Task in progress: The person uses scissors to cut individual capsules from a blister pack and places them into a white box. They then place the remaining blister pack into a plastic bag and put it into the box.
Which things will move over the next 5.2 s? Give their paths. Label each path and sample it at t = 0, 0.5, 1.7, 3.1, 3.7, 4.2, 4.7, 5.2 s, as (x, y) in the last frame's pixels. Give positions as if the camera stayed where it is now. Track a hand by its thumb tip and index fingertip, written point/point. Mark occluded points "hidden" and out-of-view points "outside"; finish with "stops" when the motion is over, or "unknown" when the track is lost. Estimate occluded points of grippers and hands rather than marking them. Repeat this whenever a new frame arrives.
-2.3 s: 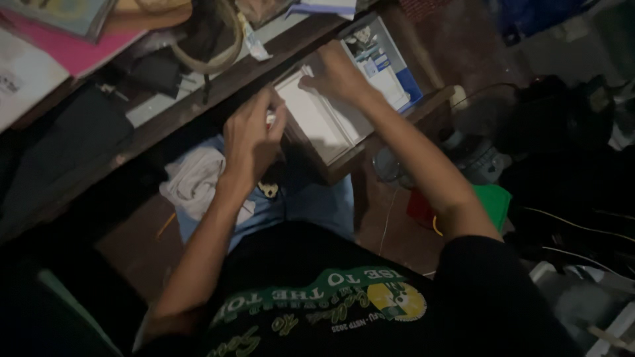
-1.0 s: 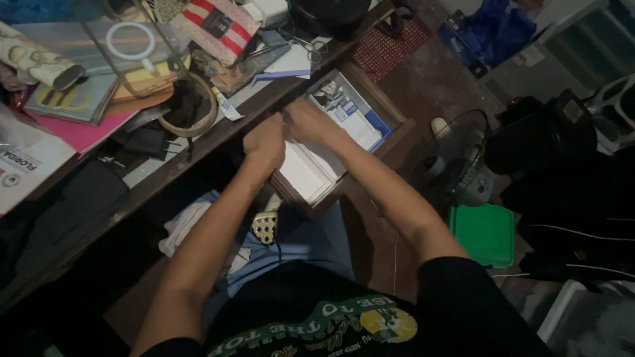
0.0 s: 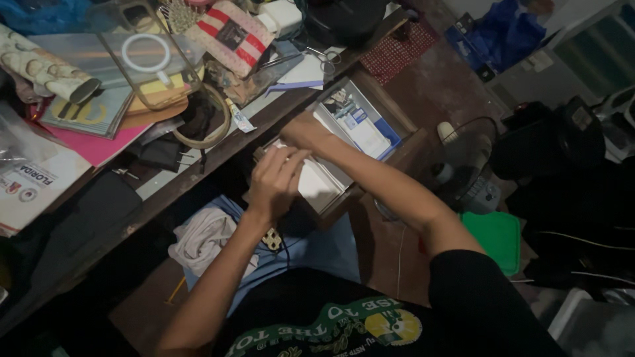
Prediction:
empty white cardboard tray with end flaps: (310, 178) (310, 171) (311, 178) (305, 166) (298, 157) (324, 156) (386, 156) (419, 190)
left hand: (300, 163)/(306, 151) (287, 159)/(289, 148) (284, 144)/(283, 143) (304, 203)/(310, 192) (271, 171)/(268, 154) (282, 157)/(280, 137) (328, 171)/(335, 159) (373, 226)/(379, 220)
right hand: (288, 135)/(278, 125) (286, 134)/(283, 127) (305, 117)/(302, 112) (323, 145)/(304, 124) (314, 139)/(313, 131) (346, 140)/(345, 143) (421, 166)/(411, 161) (442, 203)/(435, 198)

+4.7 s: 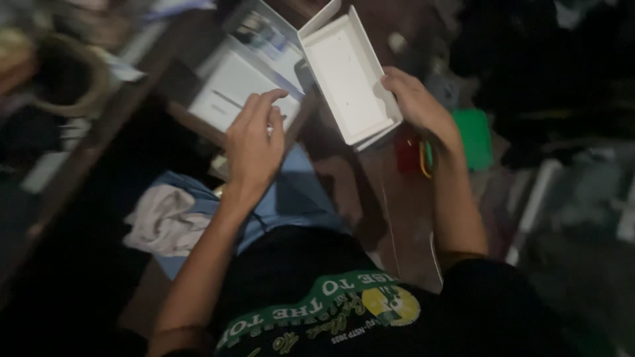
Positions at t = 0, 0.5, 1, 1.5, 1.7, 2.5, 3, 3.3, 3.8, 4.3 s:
empty white cardboard tray with end flaps: (347, 77) (390, 111) (388, 117) (421, 164) (422, 168) (394, 151) (385, 155) (391, 145) (389, 144) (384, 152)
left hand: (275, 111)/(281, 94) (343, 163)/(349, 155) (339, 166)/(341, 158) (348, 170)/(349, 159) (351, 160)/(359, 150) (354, 136)/(364, 146) (351, 138)/(350, 144) (339, 118)/(342, 115) (375, 156)/(399, 132) (362, 177)/(397, 149)
right hand: (387, 82)/(377, 78) (415, 121)/(408, 116) (413, 131)/(406, 125) (428, 190)/(435, 170) (425, 193)/(431, 173) (395, 187)/(409, 156) (383, 191)/(409, 137) (382, 176)/(413, 138) (387, 172)/(417, 146) (377, 179)/(405, 155)

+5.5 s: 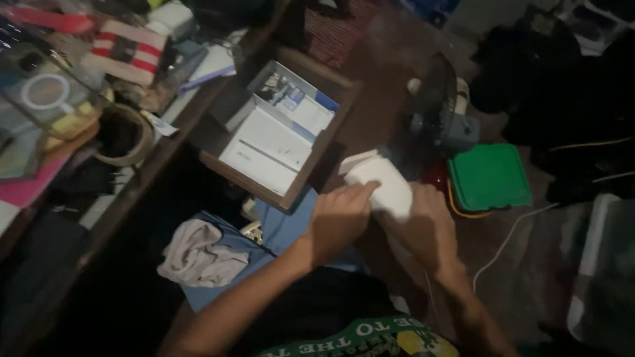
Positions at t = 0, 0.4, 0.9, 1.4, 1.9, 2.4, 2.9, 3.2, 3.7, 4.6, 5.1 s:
empty white cardboard tray with end flaps: (381, 185) (349, 172) (299, 163) (294, 156) (282, 155) (282, 156) (279, 161) (277, 164) (262, 177) (304, 147) (294, 127)
left hand: (366, 196)/(375, 178) (257, 146)/(259, 135) (224, 153)/(222, 165) (232, 164)/(229, 171) (213, 158)/(222, 170) (203, 151)/(214, 149) (210, 159)/(216, 141) (208, 158)/(215, 144) (209, 176)/(212, 163) (247, 134)/(245, 124) (247, 157)/(232, 141)
right hand: (384, 215)/(408, 188) (379, 166)/(370, 169) (338, 128)/(318, 141) (347, 138)/(344, 106) (344, 131)/(328, 105) (347, 131)/(329, 113) (342, 137)/(324, 118) (338, 142)/(324, 122) (317, 145)/(300, 129) (358, 135)/(345, 120) (345, 111)/(333, 110)

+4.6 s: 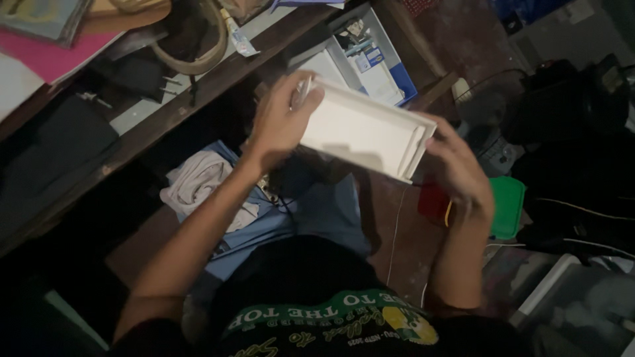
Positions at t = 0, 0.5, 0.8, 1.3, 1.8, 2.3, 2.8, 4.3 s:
empty white cardboard tray with end flaps: (362, 129) (352, 101) (338, 95) (306, 98) (317, 113) (306, 119) (308, 119) (311, 128)
blue and white box of medicine packets: (372, 58) (372, 58) (372, 58) (372, 58) (391, 61) (383, 62) (378, 63) (380, 67)
left hand: (316, 91)/(314, 79) (304, 114)/(294, 90) (299, 99)/(282, 72) (335, 142)/(311, 137) (310, 88)/(319, 72) (305, 89)/(306, 85) (302, 89)/(304, 85) (308, 84)/(311, 78)
right hand: (421, 141)/(409, 118) (410, 110)/(396, 103) (390, 101)/(377, 89) (343, 106)/(339, 97) (329, 58)/(322, 47) (322, 55)/(324, 52) (323, 51)/(325, 45) (384, 96)/(425, 30)

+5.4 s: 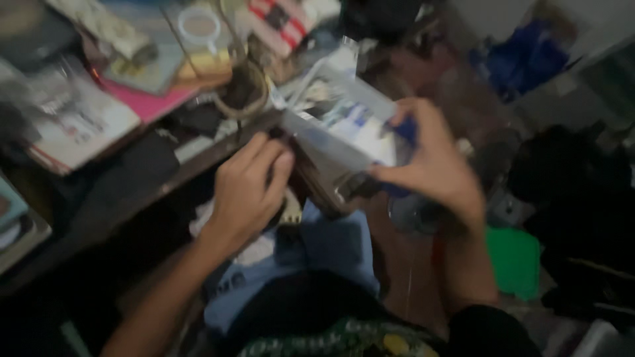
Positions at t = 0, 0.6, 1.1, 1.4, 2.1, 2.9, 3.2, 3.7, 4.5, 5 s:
empty white cardboard tray with end flaps: hidden (304, 153) (304, 153) (304, 153) (324, 155) (312, 161) (311, 150) (334, 172) (335, 174) (342, 177)
blue and white box of medicine packets: (347, 127) outside (201, 32) stops
plain white box tray: hidden hidden hidden hidden hidden hidden (351, 124) (365, 116) stops
left hand: (289, 160)/(286, 156) (225, 166)/(235, 158) (247, 162)/(252, 154) (276, 154)/(276, 145) (297, 149)/(297, 147) (298, 137)/(301, 126) (298, 141)/(300, 132) (320, 141)/(319, 131) (310, 143)/(311, 143) (322, 142)/(319, 124)
right hand: (372, 171)/(397, 121) (188, 42)/outside (222, 72)/(240, 49) (339, 123)/(340, 108) (356, 121)/(359, 120) (343, 133)/(346, 123) (350, 150)/(354, 147) (357, 170)/(364, 167) (357, 182)/(365, 175) (357, 184)/(361, 176)

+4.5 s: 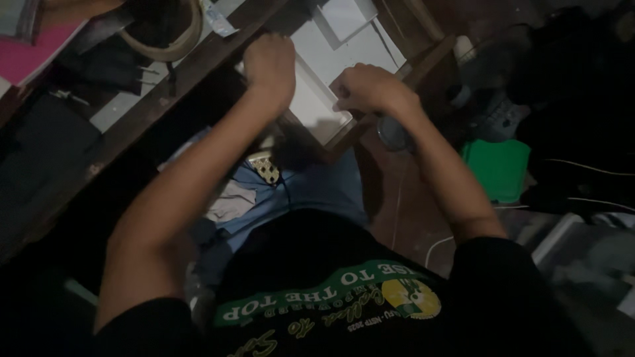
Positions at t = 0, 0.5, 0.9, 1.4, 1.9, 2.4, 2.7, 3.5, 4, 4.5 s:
empty white cardboard tray with end flaps: (310, 102) (317, 106) (311, 98) (307, 102) (301, 103) (302, 105) (309, 106) (309, 107) (297, 96) (300, 94)
plain white box tray: (342, 20) (342, 20) (342, 20) (342, 20) (330, 25) (326, 52) (329, 49) (326, 44) (319, 41) (319, 40)
left hand: (279, 62)/(281, 62) (293, 60)/(286, 35) (271, 52)/(269, 51) (277, 63)/(289, 59) (273, 65)/(283, 64) (274, 63)/(285, 36) (278, 66)/(295, 47) (308, 82)/(309, 81) (317, 84)/(316, 81) (321, 85)/(317, 81)
right hand: (338, 109)/(348, 100) (338, 112)/(343, 102) (334, 107)/(334, 94) (331, 79)/(319, 65) (333, 54)/(331, 46) (336, 109)/(347, 106) (335, 112)/(348, 106) (339, 113)/(341, 106) (338, 114)/(345, 99) (328, 98)/(334, 81)

